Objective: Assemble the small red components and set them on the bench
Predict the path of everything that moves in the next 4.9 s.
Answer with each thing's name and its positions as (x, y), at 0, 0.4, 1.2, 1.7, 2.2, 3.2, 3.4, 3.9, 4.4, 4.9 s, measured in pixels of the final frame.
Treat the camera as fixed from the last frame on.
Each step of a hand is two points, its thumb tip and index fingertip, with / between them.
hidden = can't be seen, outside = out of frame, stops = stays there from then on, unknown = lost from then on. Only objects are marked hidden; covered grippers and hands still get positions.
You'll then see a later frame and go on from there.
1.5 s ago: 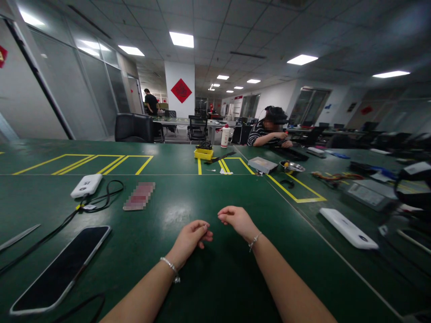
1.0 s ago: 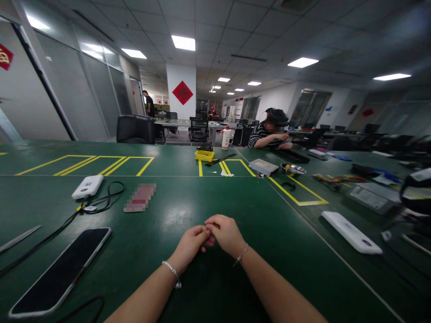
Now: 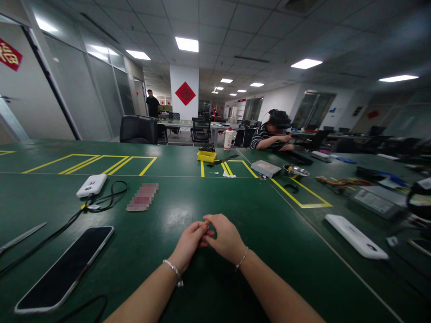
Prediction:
right hand: (207, 235)/(203, 222) (210, 234)/(212, 234) (209, 234)/(212, 233) (209, 237)/(213, 234) (208, 237)/(213, 233) (203, 237)/(206, 229) (205, 237)/(207, 231) stops

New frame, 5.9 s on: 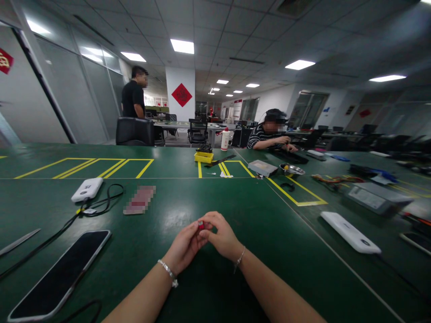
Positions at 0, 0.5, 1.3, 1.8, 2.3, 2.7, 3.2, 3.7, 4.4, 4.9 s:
small red plastic component: (201, 227) (205, 231) (253, 221) (276, 216) (276, 216) (276, 216) (276, 216) (276, 216) (276, 216) hidden
left hand: (200, 224)/(205, 222) (202, 225)/(206, 229) (200, 224)/(203, 223) (200, 225)/(204, 219) (200, 223)/(207, 222) (202, 225)/(206, 222) (202, 226)/(207, 223) stops
right hand: (200, 233)/(199, 223) (203, 237)/(202, 229) (271, 215)/(274, 215) (237, 213)/(239, 203) (249, 211)/(250, 205) (273, 214)/(277, 215) (279, 218)/(278, 222) (281, 222)/(280, 222) (201, 236)/(200, 228) (277, 219)/(274, 212)

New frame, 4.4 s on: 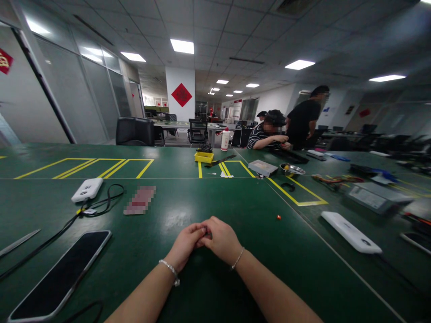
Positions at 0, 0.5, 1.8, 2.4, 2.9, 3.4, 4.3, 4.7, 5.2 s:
small red plastic component: (279, 217) hidden (208, 222) (206, 226) (207, 226) (205, 227) (207, 232) (208, 232) (210, 231)
right hand: (202, 237)/(201, 229) (278, 219)/(274, 212) (210, 220)/(208, 221) (207, 225)/(204, 225) (209, 224)/(207, 225) (209, 226)/(203, 228) (206, 234)/(208, 235) stops

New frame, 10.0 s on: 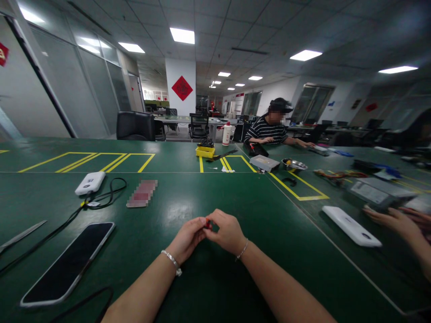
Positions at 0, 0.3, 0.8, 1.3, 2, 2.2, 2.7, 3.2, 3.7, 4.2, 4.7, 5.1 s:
small red plastic component: (208, 224) (208, 224) (208, 225) (208, 224) (209, 224) (206, 222) (225, 203) (252, 208) (278, 213) stops
left hand: (206, 220)/(209, 223) (208, 221)/(209, 225) (208, 222)/(208, 227) (208, 222)/(208, 226) (207, 224)/(211, 224) (205, 221)/(208, 221) (206, 218)/(208, 220) (203, 218)/(205, 219) (203, 219)/(206, 214) (204, 219)/(208, 215) stops
right hand: (207, 229)/(206, 225) (208, 228)/(210, 226) (207, 229)/(211, 228) (206, 228)/(210, 227) (206, 228)/(206, 224) (203, 230)/(202, 219) (225, 209)/(225, 203) (275, 213)/(278, 212) (217, 218)/(217, 207) (261, 204)/(266, 200) (277, 211)/(278, 212) (276, 213)/(276, 214)

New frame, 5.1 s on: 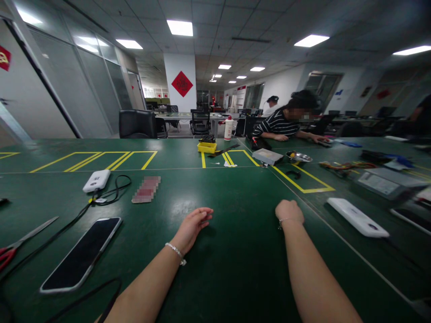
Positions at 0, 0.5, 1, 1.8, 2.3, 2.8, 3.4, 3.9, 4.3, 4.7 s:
small red plastic component: (280, 205) (280, 205) (280, 205) (248, 207) (219, 209) (217, 208) (214, 208) stops
small silver metal component: hidden hidden (212, 216) (211, 213) (210, 215) (209, 215) (210, 212) (208, 211) stops
left hand: (207, 213)/(210, 211) (208, 213)/(211, 212) (211, 215)/(210, 216) (211, 218)/(211, 213) (214, 219)/(214, 215) (212, 219)/(214, 212) (210, 218)/(211, 208) (209, 214)/(209, 209) (207, 211)/(210, 214) (203, 208)/(206, 218)
right hand: (279, 206)/(279, 207) (275, 201)/(275, 203) (208, 220)/(206, 216) (272, 204)/(269, 204) (221, 208)/(223, 209) (219, 206)/(221, 207) (217, 212)/(216, 206) (217, 213)/(216, 207) (217, 211)/(214, 208) (217, 208)/(213, 209)

